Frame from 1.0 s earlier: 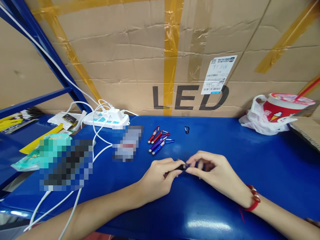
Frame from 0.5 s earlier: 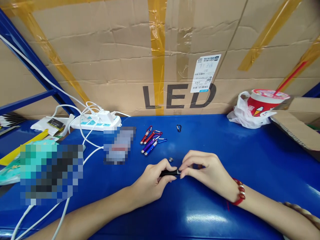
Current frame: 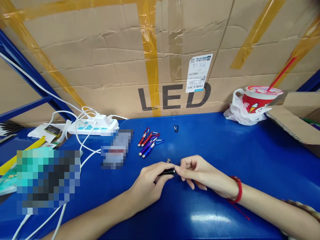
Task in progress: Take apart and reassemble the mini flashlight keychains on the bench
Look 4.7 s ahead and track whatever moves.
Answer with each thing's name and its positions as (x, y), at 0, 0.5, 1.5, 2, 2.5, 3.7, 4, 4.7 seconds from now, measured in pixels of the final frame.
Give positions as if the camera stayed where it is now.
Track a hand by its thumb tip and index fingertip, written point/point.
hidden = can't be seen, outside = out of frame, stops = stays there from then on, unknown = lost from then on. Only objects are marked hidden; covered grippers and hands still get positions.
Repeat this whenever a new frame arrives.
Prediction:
black mini flashlight keychain: (167, 172) (168, 176) (167, 173) (170, 178) (170, 177) (167, 178) (166, 176) (164, 168)
left hand: (171, 174)/(179, 171) (171, 177)/(174, 179) (172, 177)/(173, 174) (172, 179)/(174, 184) (171, 177)/(181, 173) (173, 180)/(176, 179) (169, 177)/(170, 182) (169, 169)/(174, 166)
right hand: (171, 171)/(181, 178) (179, 173)/(178, 178) (174, 172)/(177, 172) (179, 174)/(178, 184) (172, 180)/(180, 190) (176, 175)/(178, 181) (170, 176)/(176, 178) (175, 170)/(175, 165)

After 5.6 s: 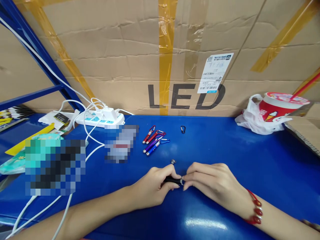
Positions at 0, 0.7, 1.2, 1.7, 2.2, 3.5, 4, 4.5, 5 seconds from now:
black mini flashlight keychain: (174, 180) (173, 178) (173, 177) (174, 179) (173, 176) (163, 163) (166, 160) (170, 171) (168, 174)
left hand: (177, 184)/(177, 184) (173, 182)/(178, 184) (177, 181)/(178, 182) (177, 178)/(178, 186) (179, 181)/(180, 177) (173, 154)/(173, 148) (177, 155)/(178, 156) (181, 169)/(184, 177) (179, 174)/(183, 182)
right hand: (188, 180)/(184, 185) (179, 179)/(183, 182) (182, 178)/(184, 182) (182, 177)/(188, 194) (184, 176)/(183, 183) (216, 132)/(210, 129) (307, 116)/(303, 114) (180, 166)/(179, 165) (176, 178)/(179, 172)

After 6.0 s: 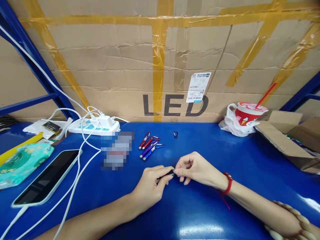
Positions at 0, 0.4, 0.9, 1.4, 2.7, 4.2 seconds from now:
left hand: (171, 174)/(176, 182) (173, 169)/(177, 169) (170, 174)/(178, 167) (172, 173)/(178, 165) (176, 178)/(182, 180) (175, 174)/(176, 176)
right hand: (172, 176)/(175, 175) (174, 169)/(175, 169) (172, 177)/(175, 177) (173, 172)/(175, 175) (184, 174)/(179, 176) (182, 171)/(178, 171)

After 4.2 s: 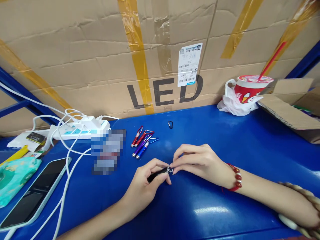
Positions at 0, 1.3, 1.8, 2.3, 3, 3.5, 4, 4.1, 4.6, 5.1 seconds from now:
black mini flashlight keychain: (159, 173) (165, 171) (164, 173) (158, 170) (159, 177) (150, 172) (147, 169) (147, 169) (153, 175) (150, 170)
left hand: (169, 172)/(171, 173) (165, 172)/(172, 171) (166, 173)/(175, 173) (165, 169)/(174, 165) (167, 178)/(171, 179) (155, 173)/(156, 180) (155, 167)/(155, 165) (155, 166)/(155, 165) (160, 176)/(165, 168) (156, 168)/(165, 158)
right hand: (176, 169)/(171, 168) (171, 169)/(175, 172) (167, 176)/(172, 175) (167, 170)/(171, 168) (167, 177)/(171, 177) (154, 173)/(162, 171) (153, 169)/(160, 166) (153, 168)/(161, 164) (154, 180)/(167, 179) (150, 176)/(166, 173)

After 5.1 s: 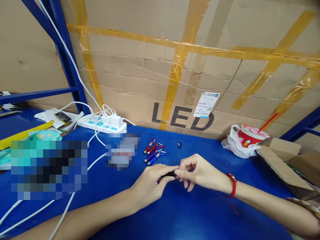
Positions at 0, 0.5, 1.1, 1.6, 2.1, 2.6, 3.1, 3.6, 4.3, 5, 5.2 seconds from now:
black mini flashlight keychain: (169, 175) (167, 172) (168, 177) (171, 176) (171, 174) (171, 179) (170, 184) (169, 178) (173, 181) (166, 170) (166, 168)
left hand: (172, 175)/(182, 168) (172, 173)/(175, 180) (174, 177)/(173, 179) (170, 177)/(176, 173) (174, 176)/(181, 175) (177, 180)/(179, 184) (175, 187)/(172, 188) (173, 179)/(173, 182) (174, 181)/(179, 189) (172, 170)/(180, 168) (172, 168)/(178, 170)
right hand: (173, 177)/(181, 181) (178, 175)/(175, 167) (178, 175)/(177, 176) (176, 180)/(180, 184) (177, 177)/(182, 182) (180, 177)/(181, 180) (176, 182)/(180, 186) (174, 180)/(176, 181) (182, 178)/(184, 184) (172, 171)/(179, 176) (175, 163)/(178, 163)

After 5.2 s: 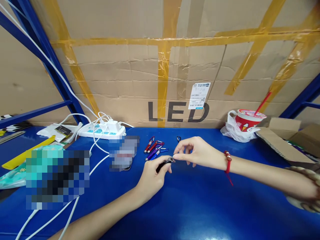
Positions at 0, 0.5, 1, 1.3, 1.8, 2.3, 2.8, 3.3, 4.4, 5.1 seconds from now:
black mini flashlight keychain: (165, 163) (162, 158) (163, 162) (162, 160) (164, 163) (166, 167) (169, 174) (167, 171) (165, 169) (168, 170)
left hand: (170, 162)/(176, 164) (170, 158)/(171, 157) (172, 160)/(174, 158) (171, 158)/(173, 158) (173, 162)/(176, 161) (173, 166)/(180, 165) (174, 174)/(182, 179) (175, 170)/(173, 180) (176, 165)/(174, 176) (176, 169)/(175, 179)
right hand: (171, 158)/(175, 158) (174, 154)/(168, 148) (169, 153)/(168, 152) (168, 156)/(167, 155) (171, 157)/(170, 159) (174, 164)/(177, 164) (174, 172)/(179, 170) (173, 170)/(175, 169) (177, 164)/(172, 165) (177, 165)/(174, 169)

